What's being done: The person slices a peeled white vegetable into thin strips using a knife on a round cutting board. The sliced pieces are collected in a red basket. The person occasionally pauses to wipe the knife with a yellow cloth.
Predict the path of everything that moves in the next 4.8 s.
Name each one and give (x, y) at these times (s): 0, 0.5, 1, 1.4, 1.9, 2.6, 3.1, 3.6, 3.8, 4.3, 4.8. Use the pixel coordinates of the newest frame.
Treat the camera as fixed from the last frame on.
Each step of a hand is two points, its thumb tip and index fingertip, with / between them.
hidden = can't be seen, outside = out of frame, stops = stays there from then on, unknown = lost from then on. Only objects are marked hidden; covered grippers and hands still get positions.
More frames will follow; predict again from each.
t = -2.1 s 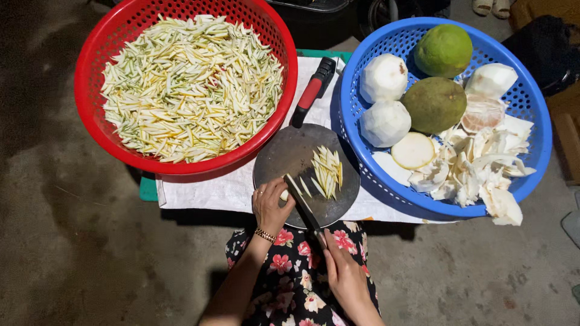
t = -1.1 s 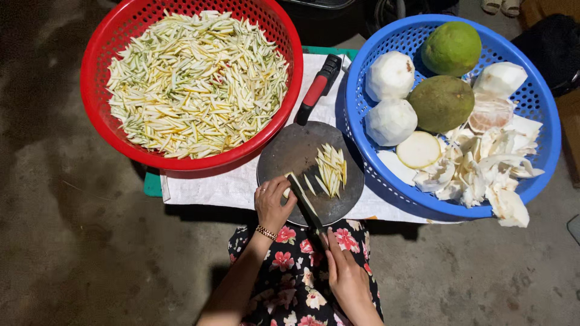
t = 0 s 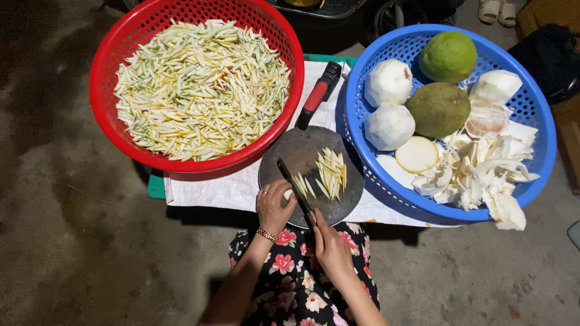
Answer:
kitchen knife with dark blade: (300, 197) (313, 204) (311, 219) (312, 224) (324, 208) (322, 214) (317, 220) (313, 198) (317, 219) (307, 197) (333, 216)
small white piece of pomelo peel: (288, 194) (294, 188) (290, 193) (290, 193) (293, 192) (298, 186) (295, 192) (298, 188) (294, 193) (293, 192) (298, 187)
right hand: (317, 229)/(318, 210) (329, 239)/(329, 224) (330, 255)/(332, 237) (332, 263)/(333, 244) (339, 239)/(339, 224) (336, 251)/(342, 232) (335, 259)/(337, 235) (331, 233)/(330, 217) (333, 254)/(335, 233) (318, 233)/(321, 214) (346, 253)/(345, 235)

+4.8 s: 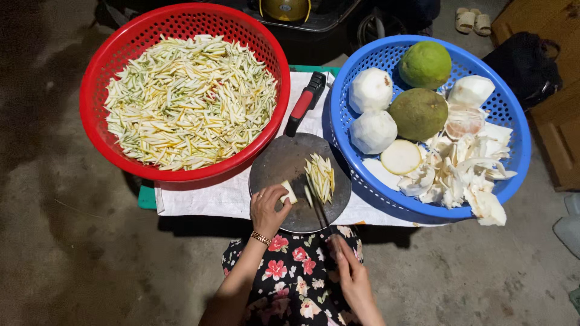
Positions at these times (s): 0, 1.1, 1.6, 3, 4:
kitchen knife with dark blade: (324, 220) (304, 220) (294, 197) (298, 220) (297, 218)
right hand: (337, 256)/(336, 238) (322, 252)/(322, 233) (310, 231)/(310, 213) (313, 256)/(315, 233) (311, 254)/(315, 231)

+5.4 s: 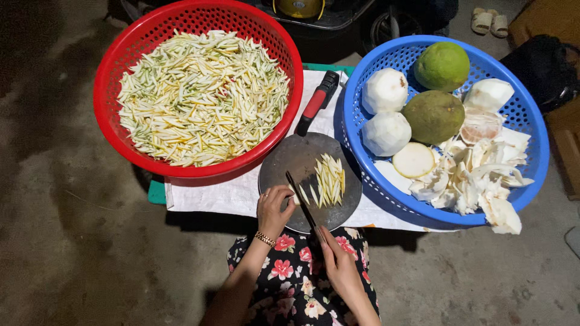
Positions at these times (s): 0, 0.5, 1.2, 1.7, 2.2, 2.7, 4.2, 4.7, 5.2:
kitchen knife with dark blade: (306, 211) (309, 217) (315, 229) (307, 202) (314, 225) (312, 209) (302, 200) (309, 222) (307, 206)
right hand: (324, 244)/(324, 228) (324, 252)/(327, 234) (332, 272)/(336, 248) (326, 237)/(325, 223) (330, 264)/(333, 242) (329, 246)/(329, 230) (319, 232)/(319, 216) (327, 259)/(328, 238) (326, 241)/(326, 226)

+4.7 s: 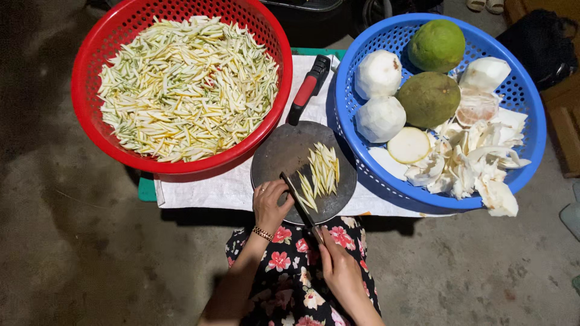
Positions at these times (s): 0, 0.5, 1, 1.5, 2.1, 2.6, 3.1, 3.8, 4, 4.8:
kitchen knife with dark blade: (304, 212) (302, 196) (307, 195) (310, 190) (308, 214) (303, 206) (304, 192) (300, 205) (296, 189) (301, 190)
left hand: (291, 192)/(287, 188) (289, 191)/(288, 188) (294, 195)/(293, 191) (294, 197)/(293, 193) (294, 196)/(292, 191) (294, 195)/(292, 191) (294, 191)/(293, 190) (293, 191)/(291, 190) (289, 188)/(288, 187) (297, 151)/(290, 166)
right hand: (323, 248)/(324, 227) (322, 230)/(321, 215) (322, 229)/(320, 215) (327, 227)/(328, 213) (328, 253)/(330, 236) (320, 244)/(322, 224) (322, 228)/(321, 215) (314, 241)/(319, 222) (309, 225)/(314, 207) (312, 219)/(313, 205)

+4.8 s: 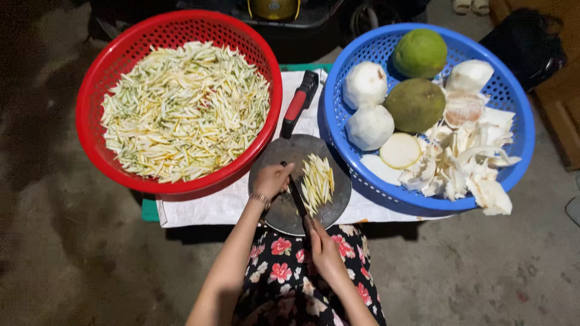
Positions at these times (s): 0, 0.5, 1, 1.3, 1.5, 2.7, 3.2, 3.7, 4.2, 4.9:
kitchen knife with dark blade: (299, 201) (300, 200) (301, 214) (307, 220) (315, 209) (317, 216) (309, 212) (258, 136) (294, 148) (314, 158)
bunch of thin pomelo peel strips: (317, 182) (317, 182) (317, 182) (317, 182) (317, 182) (299, 190) (292, 183) (218, 112) hidden hidden
few stray pomelo peel strips: hidden hidden hidden hidden hidden hidden hidden hidden (297, 218) (292, 200)
left hand: (292, 163)/(287, 178) (284, 189)/(282, 184) (295, 205)/(295, 204) (298, 188)/(299, 181) (280, 189)/(274, 179) (316, 198)/(285, 174) (307, 190)/(282, 170) (233, 119)/(205, 95) (260, 175)/(255, 164) (297, 204)/(286, 194)
right hand: (311, 229)/(312, 215) (316, 236)/(320, 220) (318, 248)/(324, 227) (325, 256)/(329, 234) (336, 251)/(336, 234) (327, 249)/(327, 231) (321, 245)/(316, 231) (273, 177)/(272, 159) (304, 185)/(307, 170) (317, 189)/(317, 185)

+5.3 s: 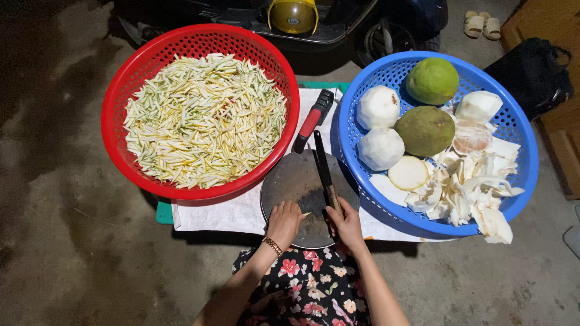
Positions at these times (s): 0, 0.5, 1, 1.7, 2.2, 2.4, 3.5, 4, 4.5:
kitchen knife with dark blade: (324, 172) (324, 173) (319, 165) (320, 175) (316, 173) (318, 166) (340, 180) (336, 191) (340, 185)
round yellow and white pomelo peel slice: (408, 173) (408, 173) (408, 173) (390, 176) (376, 178) (316, 181) (311, 201) stops
left hand: (306, 213)/(298, 210) (241, 132)/(232, 118) (378, 176)/(384, 163) (427, 169)/(431, 156) (373, 173)/(375, 164) (316, 183)/(312, 172) (328, 210)/(331, 196) (329, 214)/(331, 201) (328, 213)/(330, 201)
right hand: (326, 206)/(327, 197) (323, 205)/(324, 193) (320, 204)/(326, 188) (318, 214)/(325, 185) (325, 209)/(322, 203) (323, 207)/(323, 203) (331, 206)/(335, 198) stops

